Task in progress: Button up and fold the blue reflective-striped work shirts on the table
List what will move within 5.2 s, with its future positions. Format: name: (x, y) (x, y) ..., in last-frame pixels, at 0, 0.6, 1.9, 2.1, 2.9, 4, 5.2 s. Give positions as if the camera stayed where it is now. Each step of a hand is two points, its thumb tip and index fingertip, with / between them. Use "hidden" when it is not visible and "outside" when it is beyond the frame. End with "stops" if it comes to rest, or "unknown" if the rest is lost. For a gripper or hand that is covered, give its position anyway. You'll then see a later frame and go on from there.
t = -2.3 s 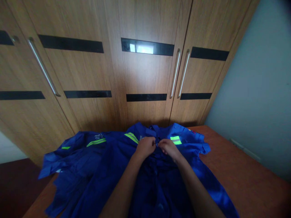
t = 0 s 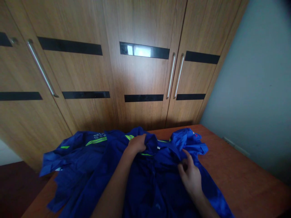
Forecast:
blue work shirt with reflective stripes: (154, 179) (154, 178) (156, 172) (156, 172) (153, 171) (159, 163) (154, 180)
left hand: (144, 145)/(147, 137) (152, 134)/(149, 132) (133, 99)/(140, 105) (141, 126)/(142, 123) (135, 107)/(133, 110) (114, 97)/(114, 96) outside/(159, 203)
right hand: (181, 163)/(183, 151) (177, 162)/(177, 158) (176, 106)/(174, 102) (175, 116)/(173, 115) (180, 124)/(178, 124) unknown

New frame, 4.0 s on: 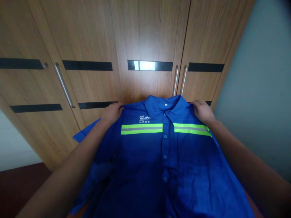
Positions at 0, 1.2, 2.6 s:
blue work shirt with reflective stripes: (165, 173) (160, 189) (161, 187)
left hand: (123, 109)/(123, 108) outside/(166, 213) (116, 155)/(116, 155)

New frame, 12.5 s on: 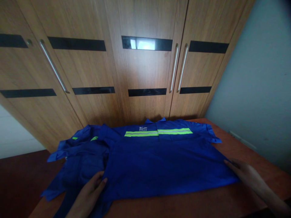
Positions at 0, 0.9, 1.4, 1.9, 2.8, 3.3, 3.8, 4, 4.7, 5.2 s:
blue work shirt with reflective stripes: (162, 160) (163, 161) (163, 161) (168, 167) (167, 165) stops
left hand: (110, 177)/(111, 174) (105, 181)/(102, 169) (159, 176)/(158, 157) (163, 197)/(162, 171) (109, 140)/(105, 135) (111, 131)/(108, 134) (107, 131)/(107, 128) (120, 130)/(120, 125) (141, 146)/(138, 138) (140, 145)/(138, 139)
right hand: (225, 162)/(224, 164) (223, 161)/(224, 159) (187, 156)/(186, 146) (203, 165)/(200, 151) unknown

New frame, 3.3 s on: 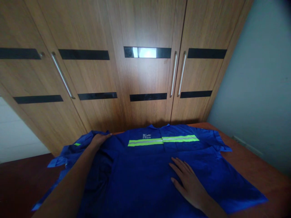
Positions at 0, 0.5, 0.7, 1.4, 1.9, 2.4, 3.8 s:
left hand: (113, 135)/(110, 138) (109, 135)/(109, 132) (122, 135)/(122, 130) (142, 151)/(139, 142) (141, 150)/(139, 144) (139, 178)/(145, 168) (137, 184)/(146, 173)

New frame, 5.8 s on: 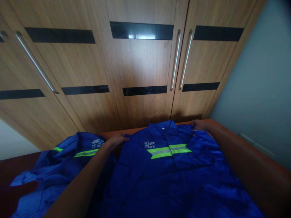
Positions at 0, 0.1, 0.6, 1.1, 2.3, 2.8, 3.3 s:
blue work shirt with reflective stripes: (175, 177) (175, 177) (173, 175) (179, 198) (184, 198) (175, 178) (172, 171)
left hand: (130, 140)/(131, 140) (130, 138)/(131, 137) (129, 123)/(128, 121) (105, 215)/(120, 212) outside/(179, 196) (167, 199)/(171, 174) (166, 164)/(162, 148)
right hand: (191, 127)/(190, 124) (194, 128)/(192, 126) (203, 118)/(201, 117) (248, 184)/(241, 182) (189, 204)/(183, 178) unknown

